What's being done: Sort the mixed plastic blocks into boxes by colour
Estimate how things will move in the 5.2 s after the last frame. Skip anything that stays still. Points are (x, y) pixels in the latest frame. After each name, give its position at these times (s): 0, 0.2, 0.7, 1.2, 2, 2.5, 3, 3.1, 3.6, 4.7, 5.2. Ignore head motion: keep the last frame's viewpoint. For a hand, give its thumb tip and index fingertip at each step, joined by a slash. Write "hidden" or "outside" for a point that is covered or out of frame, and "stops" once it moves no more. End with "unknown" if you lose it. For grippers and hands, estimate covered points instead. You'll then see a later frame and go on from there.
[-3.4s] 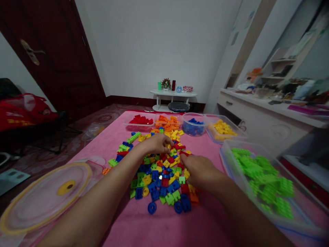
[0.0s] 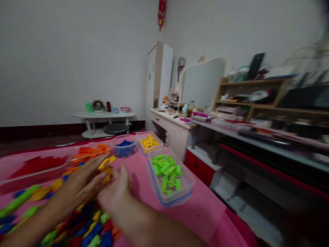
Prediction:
handful of yellow blocks: (106, 168) (104, 174) (132, 151) hidden hidden hidden hidden hidden hidden hidden hidden
few yellow blocks: hidden hidden hidden hidden hidden hidden (82, 172) (83, 171) (89, 180) hidden hidden
left hand: (109, 175)/(112, 159) (66, 155)/(80, 149) (55, 164)/(55, 161) (57, 166)/(57, 162) (84, 203)/(88, 194) (63, 185)/(68, 183) (42, 195)/(44, 190) (44, 197)/(45, 191) (67, 175)/(69, 171) (89, 169)/(93, 161) (86, 178)/(93, 170)
right hand: (122, 160)/(105, 163) (125, 158)/(112, 160) (135, 145)/(132, 144) unknown

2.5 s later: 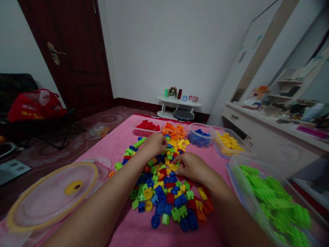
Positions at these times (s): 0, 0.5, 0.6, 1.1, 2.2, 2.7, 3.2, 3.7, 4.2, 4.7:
few yellow blocks: hidden (181, 145) (184, 144) (181, 154) hidden hidden hidden hidden hidden hidden
left hand: (163, 147)/(166, 147) (151, 146)/(152, 143) (151, 148)/(152, 144) (169, 141)/(168, 138) (184, 145)/(186, 139) (176, 150)/(180, 146) (176, 158)/(181, 156) (178, 153)/(180, 149) (181, 148)/(181, 147) (184, 146)/(188, 137)
right hand: (178, 170)/(175, 163) (183, 150)/(181, 145) (184, 145)/(178, 141) (172, 155)/(174, 156) unknown

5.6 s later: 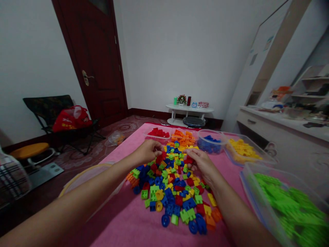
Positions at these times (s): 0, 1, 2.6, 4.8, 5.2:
right hand: (186, 151)/(185, 152) (203, 138)/(198, 141) (196, 166)/(195, 160) (180, 168)/(181, 167) (186, 159)/(186, 156)

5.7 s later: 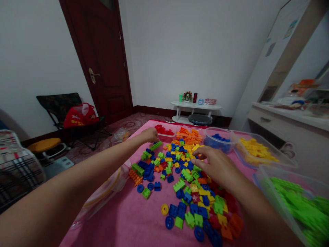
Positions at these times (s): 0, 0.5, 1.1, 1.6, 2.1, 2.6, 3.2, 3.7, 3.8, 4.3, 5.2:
long green block: (156, 145) (162, 144) (197, 144) (209, 144) hidden hidden hidden hidden hidden hidden hidden
small green blocks: hidden hidden hidden hidden hidden hidden (199, 164) (200, 159) (202, 153) (207, 157) hidden
left hand: (161, 141)/(158, 139) (158, 147)/(157, 146) (193, 145)/(189, 147) (203, 148)/(199, 148) (202, 144)/(199, 144) (203, 146)/(200, 137) (181, 161)/(184, 155) (186, 153)/(187, 150) (190, 150)/(190, 147) (202, 151)/(205, 147) (195, 145)/(197, 144)
right hand: (193, 158)/(193, 155) (186, 169)/(184, 164) (200, 151)/(201, 138) (210, 148)/(204, 139) outside/(313, 203) (209, 160)/(206, 141) (196, 167)/(194, 159) (197, 163)/(198, 156) (200, 154)/(201, 150) (208, 145)/(204, 146) (326, 133)/(320, 131)

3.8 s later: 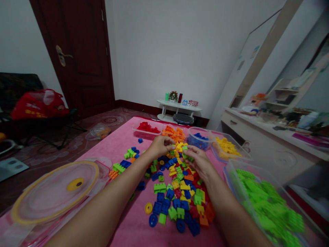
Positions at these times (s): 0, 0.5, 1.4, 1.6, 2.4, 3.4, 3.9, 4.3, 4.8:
clear box of green blocks: (267, 202) (267, 202) (267, 202) (267, 202) (272, 212) (261, 207) (256, 198) stops
small square green block: hidden hidden (223, 203) (223, 203) (223, 203) (223, 203) (223, 203) (218, 201) (239, 172)
left hand: (175, 148)/(175, 145) (186, 149)/(189, 145) (181, 143)/(182, 142) (179, 144)/(181, 143) (181, 145)/(184, 145) (182, 147)/(184, 146) (181, 146)/(182, 146) (176, 146)/(178, 146) (171, 147)/(173, 146)
right hand: (184, 152)/(185, 148) (192, 144)/(188, 145) (274, 135)/(271, 134) (265, 133)/(261, 131) (298, 224)/(286, 214) (282, 207)/(267, 194) (273, 176)/(268, 168) (230, 210)/(219, 206) (236, 173)/(233, 164)

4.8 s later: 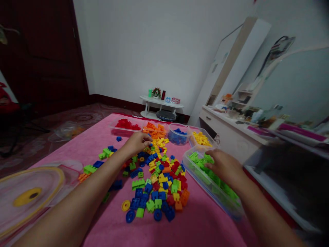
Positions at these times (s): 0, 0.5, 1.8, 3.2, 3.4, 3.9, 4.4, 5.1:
few small green blocks: hidden hidden hidden (148, 138) (151, 148) (152, 150) (153, 146) (154, 139)
small yellow blocks: hidden hidden hidden hidden hidden (168, 146) (168, 142) (164, 153)
left hand: (151, 142)/(153, 142) (149, 156)/(155, 157) (157, 150)/(160, 149) (152, 151)/(150, 152) (155, 144)/(152, 149) (154, 138)/(160, 147) unknown
right hand: (206, 160)/(204, 153) (160, 157)/(156, 147) (163, 148)/(162, 144) (161, 178)/(156, 171) (160, 167)/(158, 162) (170, 134)/(163, 139) (169, 141)/(169, 139) (163, 143)/(161, 143)

